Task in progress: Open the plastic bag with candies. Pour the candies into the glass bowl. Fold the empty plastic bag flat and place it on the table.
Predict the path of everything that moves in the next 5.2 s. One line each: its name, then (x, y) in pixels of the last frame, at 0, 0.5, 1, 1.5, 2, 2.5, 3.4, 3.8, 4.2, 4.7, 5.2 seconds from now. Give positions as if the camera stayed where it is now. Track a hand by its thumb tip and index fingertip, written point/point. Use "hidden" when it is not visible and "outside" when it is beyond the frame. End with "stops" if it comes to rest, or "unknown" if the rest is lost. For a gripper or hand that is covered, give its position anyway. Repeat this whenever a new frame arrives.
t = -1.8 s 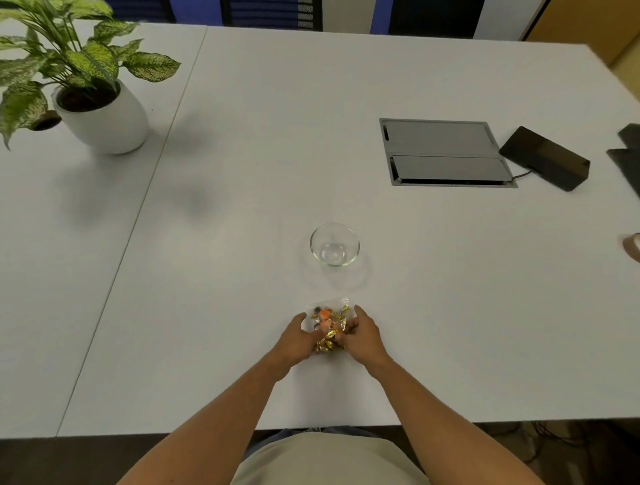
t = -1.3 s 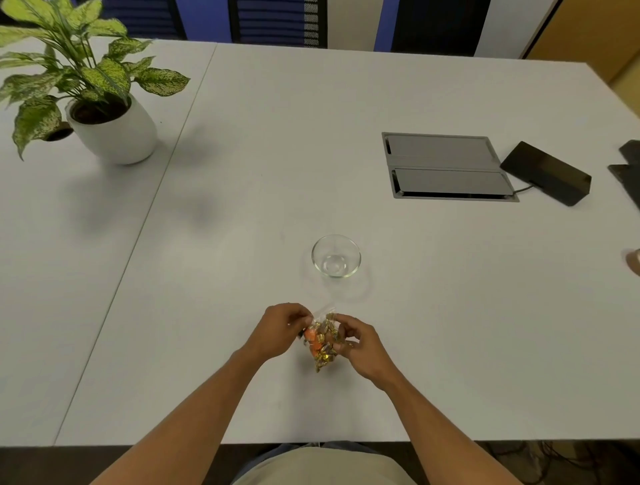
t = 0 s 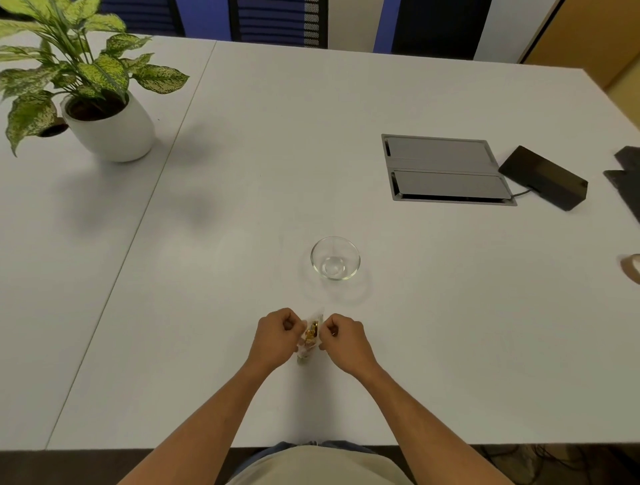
clear plastic bag: (311, 338) (318, 320) (351, 302) (373, 276) (360, 259) (350, 248) (336, 288) (327, 306) (334, 328) (323, 333) (320, 339)
colorful wrapped candies: (310, 338) (317, 319) (352, 308) (375, 283) (359, 263) (334, 263) stops
left hand: (302, 323)/(299, 333) (310, 307)/(306, 314) (330, 281)/(327, 289) (285, 332)/(267, 297) (285, 335)/(268, 301) (285, 335)/(268, 300) (314, 291)/(316, 294) (301, 295)/(308, 296) (309, 311)/(314, 317) (308, 307)/(310, 310) (311, 308)/(314, 307)
right hand: (324, 328)/(324, 338) (338, 311)/(335, 327) (362, 303)/(344, 300) (388, 278)/(381, 280) (367, 252)/(373, 253) (355, 247)/(363, 235) (352, 304)/(359, 292) (333, 327)/(341, 304) (346, 302)/(340, 303) (338, 311)/(335, 308) (333, 309)/(332, 310)

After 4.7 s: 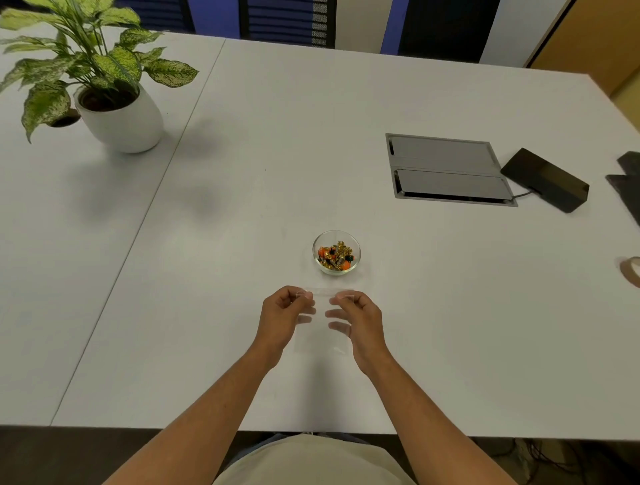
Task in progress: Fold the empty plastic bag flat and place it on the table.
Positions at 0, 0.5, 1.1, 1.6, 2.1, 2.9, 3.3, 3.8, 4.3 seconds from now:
clear plastic bag: (322, 320) (319, 326) (317, 331) (316, 334) (315, 337) (318, 344) (317, 339) (330, 332) (328, 329)
left hand: (308, 295)/(310, 298) (311, 295)/(315, 295) (313, 298)/(318, 298) (314, 302)/(317, 302) (314, 303)/(319, 304) (298, 312)/(315, 315) (303, 313)/(302, 316) (302, 311)/(304, 312) (301, 273)/(297, 267)
right hand: (337, 299)/(335, 297) (333, 298)/(331, 298) (325, 301)/(321, 300) (319, 303)/(317, 303) (322, 305)/(317, 304) (338, 313)/(323, 316) (339, 314)/(329, 315) (346, 306)/(344, 307) (367, 275)/(366, 267)

